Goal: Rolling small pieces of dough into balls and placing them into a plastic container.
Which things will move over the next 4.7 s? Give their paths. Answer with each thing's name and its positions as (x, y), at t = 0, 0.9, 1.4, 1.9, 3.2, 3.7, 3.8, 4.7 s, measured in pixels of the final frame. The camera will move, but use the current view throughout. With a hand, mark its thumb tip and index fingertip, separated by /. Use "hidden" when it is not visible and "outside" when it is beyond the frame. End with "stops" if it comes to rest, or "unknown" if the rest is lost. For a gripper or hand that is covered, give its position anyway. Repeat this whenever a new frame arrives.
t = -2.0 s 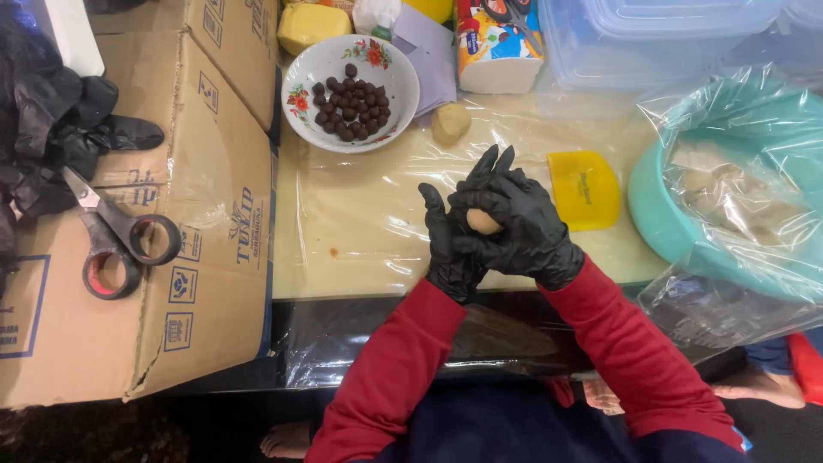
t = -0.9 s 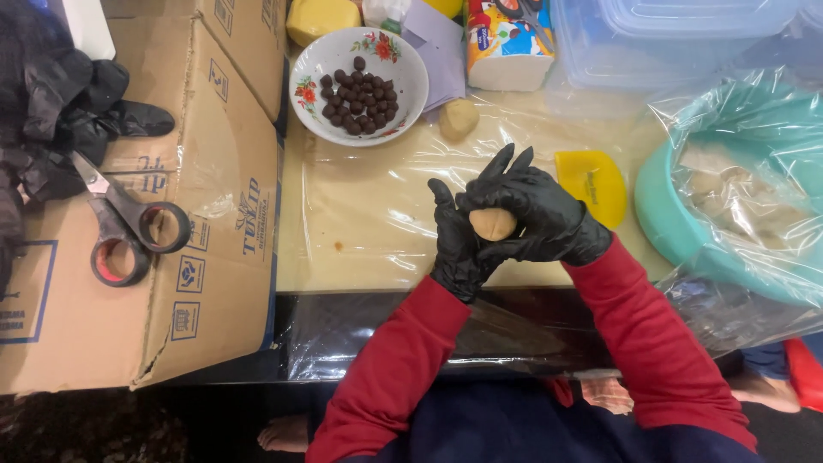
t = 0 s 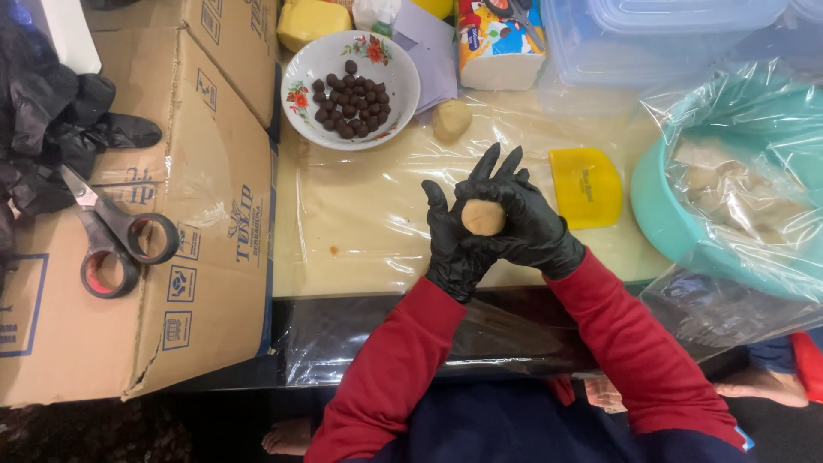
left hand: (442, 173)/(487, 146) (446, 158)/(506, 147) (432, 155)/(501, 143) (421, 151)/(497, 142) (409, 153)/(469, 140) (403, 166)/(479, 145) (408, 161)/(487, 145) (423, 157)/(506, 149)
right hand: (460, 260)/(469, 184) (453, 237)/(471, 180) (438, 235)/(465, 175) (458, 246)/(470, 184) (501, 191)/(484, 175) (455, 228)/(481, 175) (444, 233)/(476, 177) (474, 248)/(461, 188)

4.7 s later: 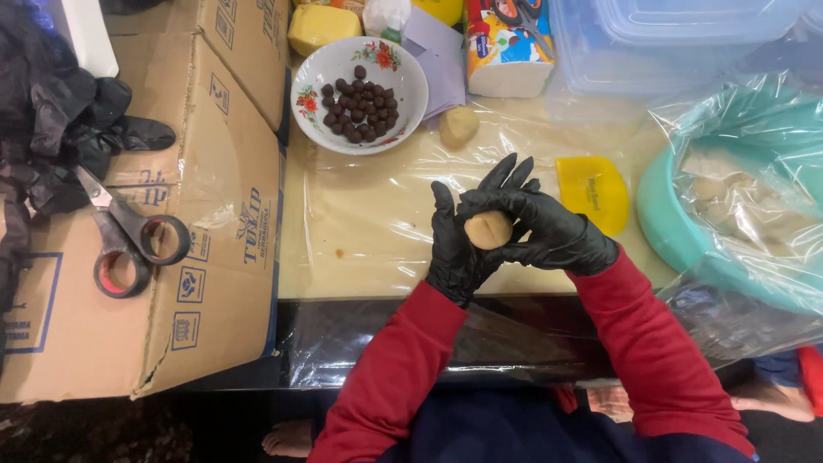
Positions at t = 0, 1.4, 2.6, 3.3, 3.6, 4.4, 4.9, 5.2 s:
left hand: (430, 164)/(513, 157) (429, 169)/(507, 161) (419, 190)/(479, 151) (433, 181)/(500, 145) (412, 178)/(500, 153) (413, 175)/(504, 152) (417, 167)/(500, 149) (436, 180)/(500, 150)
right hand: (479, 255)/(468, 195) (480, 257)/(480, 189) (460, 250)/(468, 198) (470, 295)/(450, 232) (463, 247)/(464, 222) (463, 250)/(457, 215) (459, 245)/(459, 187) (462, 230)/(469, 194)

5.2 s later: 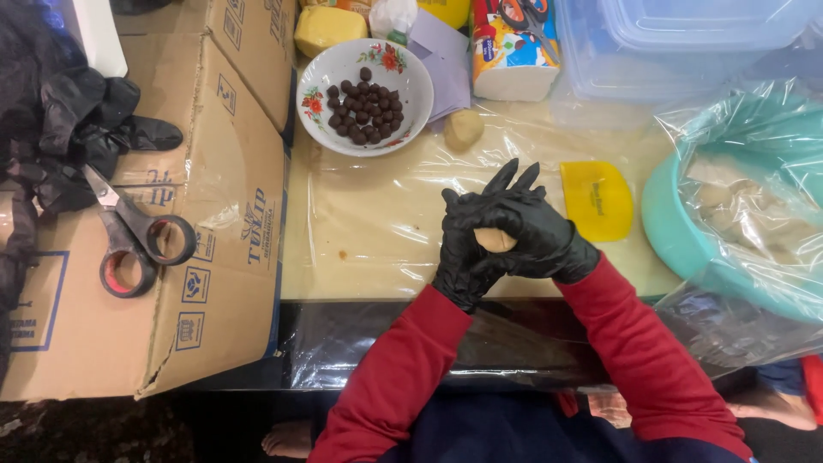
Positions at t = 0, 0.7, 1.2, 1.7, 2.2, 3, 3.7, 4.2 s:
dough ball: (495, 238) (509, 216) (511, 224) (506, 227) (500, 217) (518, 219) stops
pale lilac paper square: (440, 58) (440, 58) (440, 58) (440, 58) (440, 58) (440, 58) (452, 39) (471, 28)
left hand: (442, 181)/(508, 153) (438, 172)/(460, 152) (482, 187)/(482, 159) (473, 199)/(483, 176) (471, 203)/(480, 178) (423, 47)/(430, 35) (428, 7)/outside (455, 45)/(435, 36)
right hand: (467, 232)/(474, 195) (488, 221)/(490, 198) (486, 227)/(489, 214) (487, 222)/(492, 214) (481, 215)/(486, 211) (497, 214)/(498, 211) (503, 205)/(501, 202) (502, 219)/(502, 202)

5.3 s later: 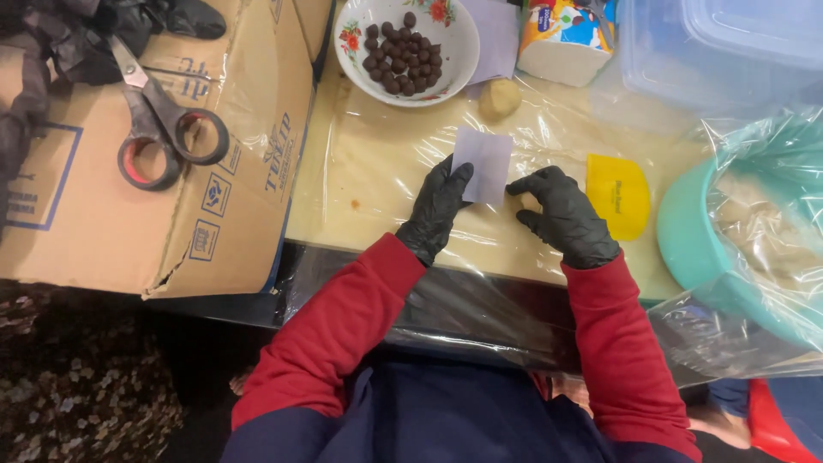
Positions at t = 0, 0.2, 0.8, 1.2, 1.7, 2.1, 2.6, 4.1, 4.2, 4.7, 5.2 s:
dough ball: (530, 203) (534, 198) (499, 181) (500, 183) (492, 176) (502, 182) (531, 209) hidden hidden outside outside
pale lilac paper square: (482, 166) (476, 165) (481, 174) (489, 185) (477, 177) (490, 189) (531, 216) hidden hidden outside outside
left hand: (481, 156)/(474, 146) (480, 155)/(469, 156) (511, 208)/(482, 168) (510, 207)/(477, 169) (477, 179)/(455, 165) (491, 166)/(497, 173) (520, 196)/(521, 187) (511, 155)/(529, 134) (513, 159)/(529, 139) (514, 171)/(529, 152) (516, 172)/(532, 156)
right hand: (521, 214)/(511, 189) (520, 210)/(518, 182) (472, 190)/(477, 158) (475, 203)/(471, 153) (463, 196)/(471, 143) (479, 193)/(485, 145) (535, 196)/(547, 176) unknown

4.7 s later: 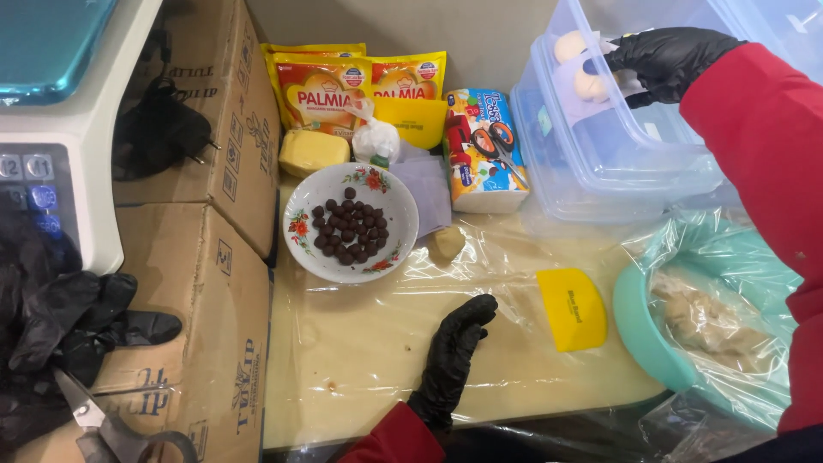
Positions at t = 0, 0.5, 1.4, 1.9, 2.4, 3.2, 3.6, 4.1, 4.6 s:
dough ball: (446, 242) (446, 242) (446, 242) (446, 242) (446, 242) (456, 233) (462, 228) (485, 334) (489, 340)
pale lilac paper square: (592, 93) (596, 109) (592, 104) (592, 104) hidden hidden hidden hidden hidden
left hand: (476, 325)/(484, 301) (478, 326)/(488, 305) (478, 327)/(489, 307) (483, 331)/(489, 307) (455, 326)/(457, 300) (416, 303)/(416, 281) (423, 307)/(418, 283) (437, 306)/(424, 285) (443, 313)/(436, 292)
right hand: (587, 68)/(579, 54) (584, 79)/(584, 75) (617, 85)/(606, 67) (618, 70)/(624, 54) (565, 180)/(561, 166) (422, 241)/(441, 208) (454, 227)/(463, 205) (462, 339)/(467, 325) (467, 327)/(470, 319)

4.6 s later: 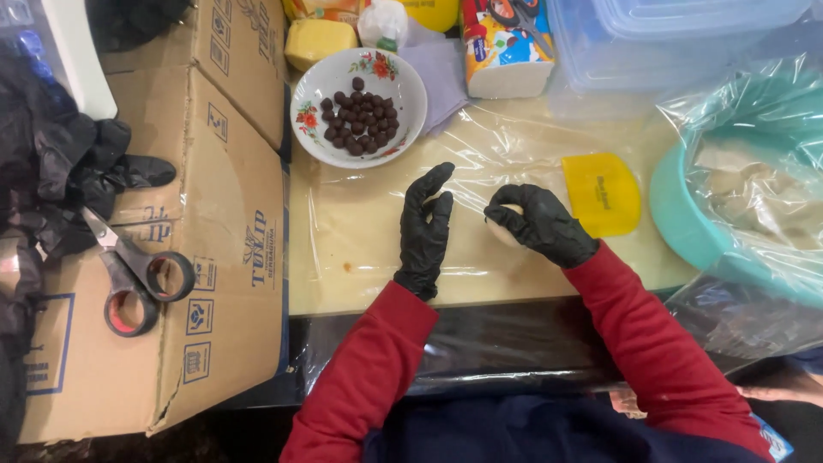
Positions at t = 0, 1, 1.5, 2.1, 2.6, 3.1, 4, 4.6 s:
dough ball: (504, 225) (527, 201) (538, 190) hidden hidden (516, 225) (507, 201) hidden
right hand: (481, 212)/(485, 206) (478, 253)/(471, 226) (537, 171)/(526, 176) (509, 228)/(506, 207) (504, 196)/(518, 205) (509, 191)/(504, 185) (497, 178)/(495, 190) (480, 236)/(470, 208)

